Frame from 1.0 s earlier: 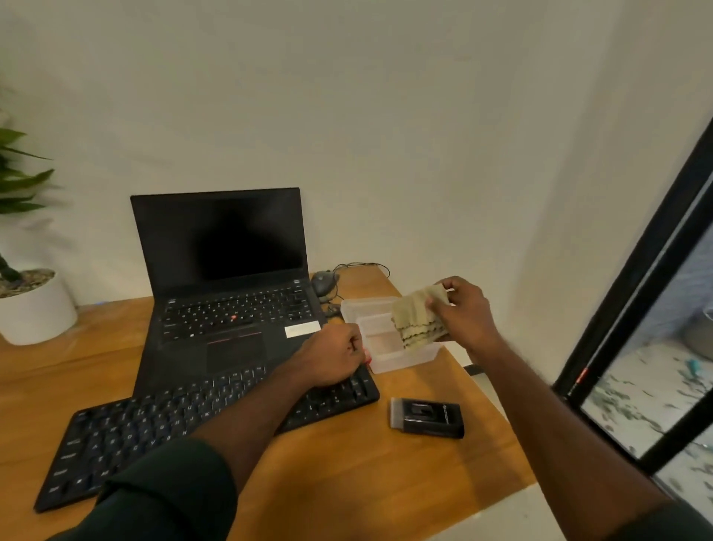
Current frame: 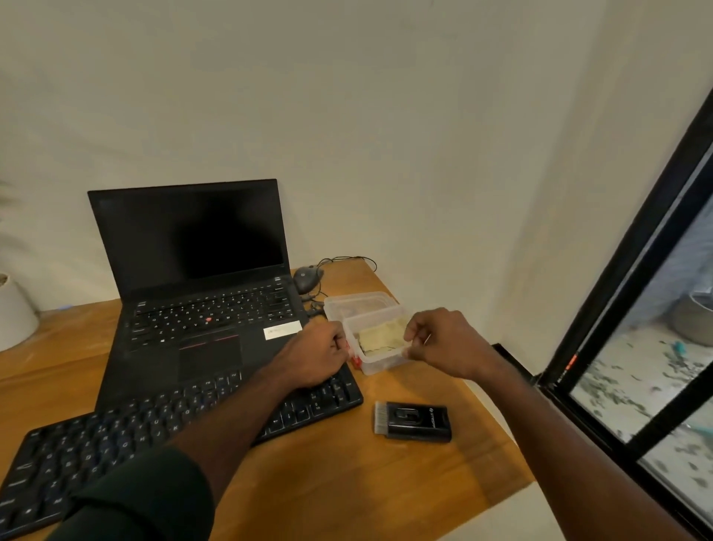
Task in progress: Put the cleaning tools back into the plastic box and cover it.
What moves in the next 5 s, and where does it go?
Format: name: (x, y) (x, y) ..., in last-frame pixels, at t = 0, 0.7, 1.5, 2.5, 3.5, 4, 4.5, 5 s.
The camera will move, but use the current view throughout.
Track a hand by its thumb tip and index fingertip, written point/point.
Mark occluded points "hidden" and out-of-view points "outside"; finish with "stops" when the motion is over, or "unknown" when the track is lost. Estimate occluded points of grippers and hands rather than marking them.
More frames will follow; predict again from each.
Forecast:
black cleaning brush: (413, 422) (409, 358) (383, 322) (381, 326) (384, 337) stops
clear plastic lid: (359, 303) (359, 303) (359, 303) (359, 303) (359, 303) (373, 278) (390, 306) (389, 329)
left hand: (348, 350)/(343, 351) (336, 338)/(339, 342) (332, 308)/(336, 311) (336, 322)/(342, 324) (325, 315)/(325, 323) (332, 292)/(340, 289) (349, 313)/(347, 319) (354, 330)/(350, 337)
right hand: (403, 354)/(406, 343) (386, 364)/(394, 333) (379, 301)/(365, 293) (387, 343)/(374, 314) (403, 305)/(403, 307) (416, 265)/(412, 266) (423, 296)/(426, 291) (421, 323)/(427, 313)

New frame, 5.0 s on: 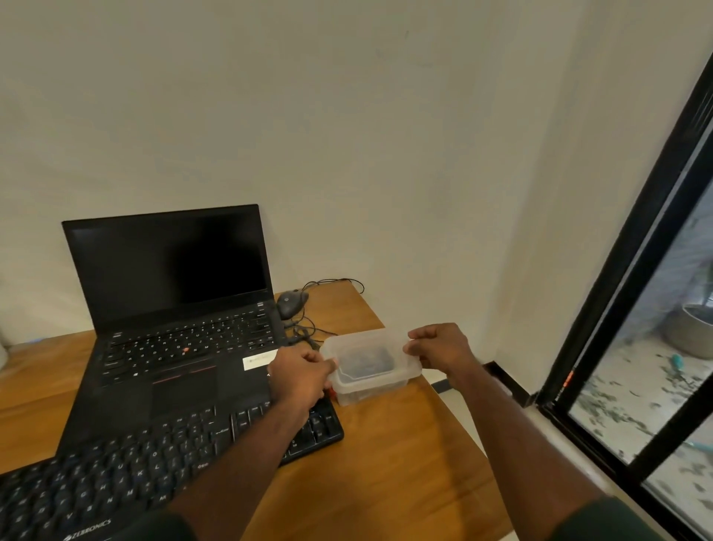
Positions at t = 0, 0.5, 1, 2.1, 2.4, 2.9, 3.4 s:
clear plastic lid: (370, 357) (365, 358) (371, 364) (385, 360) (386, 358) (375, 362) (368, 357)
left hand: (334, 359)/(329, 367) (326, 361)/(322, 367) (329, 361)/(326, 376) (344, 341)/(339, 372) (347, 337)/(339, 357) (337, 354)/(324, 375) (319, 363)/(326, 376)
right hand: (404, 349)/(410, 337) (395, 346)/(402, 339) (406, 357)/(410, 372) (418, 370)/(418, 369) (422, 369)/(423, 366) (415, 364)/(416, 364) (408, 345)/(414, 345)

